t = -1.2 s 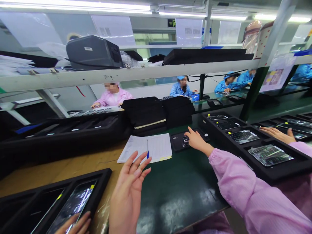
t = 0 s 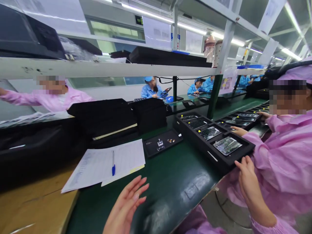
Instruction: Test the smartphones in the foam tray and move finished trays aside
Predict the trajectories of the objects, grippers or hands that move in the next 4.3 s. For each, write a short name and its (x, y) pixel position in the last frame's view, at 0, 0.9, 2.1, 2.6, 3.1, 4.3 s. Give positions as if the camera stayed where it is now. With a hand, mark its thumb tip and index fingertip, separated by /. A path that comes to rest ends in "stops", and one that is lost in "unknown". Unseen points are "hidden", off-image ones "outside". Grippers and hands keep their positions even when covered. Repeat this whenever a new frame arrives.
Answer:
black foam tray: (212, 136) (198, 139) (161, 201) (156, 201) stops
smartphone with white label: (227, 146) (202, 152) outside outside outside outside
smartphone with yellow tab: (210, 133) (197, 134) (140, 209) (140, 207) (139, 203) (139, 203)
smartphone with yellow tab: (198, 124) (195, 124) (171, 184) (169, 185) stops
smartphone with yellow tab: (189, 118) (194, 117) (189, 167) stops
left hand: (140, 187)/(140, 177) (185, 181)/(185, 177) outside outside outside/(75, 226) outside/(96, 222)
right hand: (236, 160)/(245, 155) (230, 168)/(231, 160) (204, 196)/(206, 214) (202, 165)/(205, 156) (187, 166)/(179, 162) (154, 196)/(144, 190)

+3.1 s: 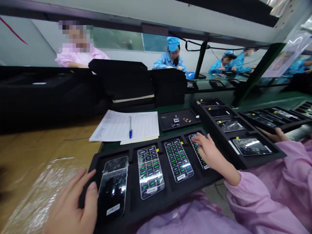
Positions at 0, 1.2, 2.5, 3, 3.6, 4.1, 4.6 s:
left hand: (93, 185)/(96, 171) (106, 188)/(113, 172) (114, 183)/(114, 169) unknown
right hand: (200, 148)/(192, 142) (164, 166)/(155, 158) (193, 153)/(187, 147) (203, 144)/(198, 137) (205, 150)/(200, 146) (206, 154)/(203, 150) (212, 152)/(207, 149)

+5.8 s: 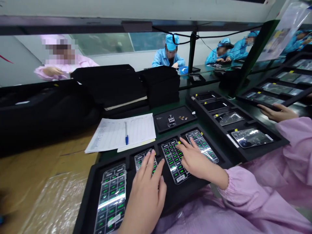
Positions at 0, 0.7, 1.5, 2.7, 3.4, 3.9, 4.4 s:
left hand: (159, 177)/(164, 159) (103, 193)/(108, 183) (105, 196)/(112, 185) (106, 196)/(112, 184) (106, 195)/(113, 184) (106, 197)/(113, 185) (114, 198)/(121, 181)
right hand: (184, 157)/(176, 147) (184, 155)/(175, 150) (185, 149)/(178, 144) (182, 156)/(175, 156) (187, 149)/(179, 146) (181, 155)/(173, 154) (163, 170)/(154, 163)

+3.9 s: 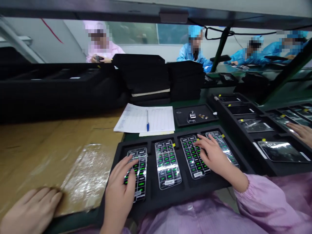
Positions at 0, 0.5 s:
right hand: (201, 151)/(193, 148) (183, 161)/(174, 152)

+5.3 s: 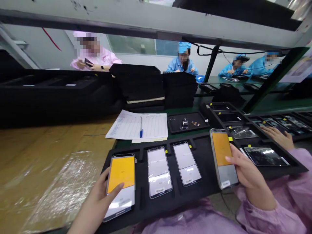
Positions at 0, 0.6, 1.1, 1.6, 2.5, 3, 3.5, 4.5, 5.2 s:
smartphone with white label: (120, 185) (125, 181) (129, 177) stops
smartphone with yellow tab: (159, 171) (159, 171) (159, 171) (159, 171) hidden hidden (129, 164) (158, 169) (158, 169)
smartphone with yellow tab: (187, 163) (187, 163) (187, 163) (187, 163) (253, 185) (303, 202) (185, 163) (181, 162) (181, 162)
smartphone with yellow tab: (224, 159) (258, 186) (226, 151) (208, 153) stops
right hand: (223, 158)/(220, 144) (234, 157)/(222, 166) (224, 152)/(223, 141) (193, 161)/(192, 147) unknown

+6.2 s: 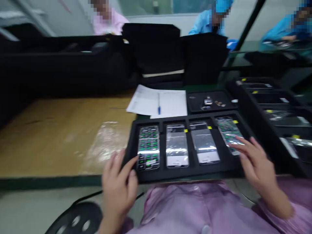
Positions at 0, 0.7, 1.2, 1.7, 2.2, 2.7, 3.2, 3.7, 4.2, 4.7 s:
smartphone with white label: (149, 148) (149, 148) (145, 149) (137, 148) (162, 139) (157, 137) (161, 138) (162, 139) (155, 140) (161, 143)
small metal test plug: hidden hidden (216, 102) (218, 103) (192, 148) (185, 157) (185, 161) (186, 163) (185, 163) (182, 170)
left hand: (133, 173)/(139, 158) (141, 154)/(127, 138) (142, 141)/(135, 131) (140, 146)/(133, 130) (161, 137)/(157, 128) (159, 137)/(151, 128) (161, 138)/(156, 130) (162, 139)/(155, 129) (158, 143)/(148, 133) (162, 144)/(155, 135)
right hand: (238, 155)/(228, 147) (229, 117)/(224, 113) (217, 103)/(218, 102) (216, 98)/(216, 98) (194, 152)/(191, 143) (184, 160)/(186, 146) (185, 165)/(185, 146) (185, 165)/(187, 148) (185, 165)/(188, 147) (181, 169)/(186, 168)

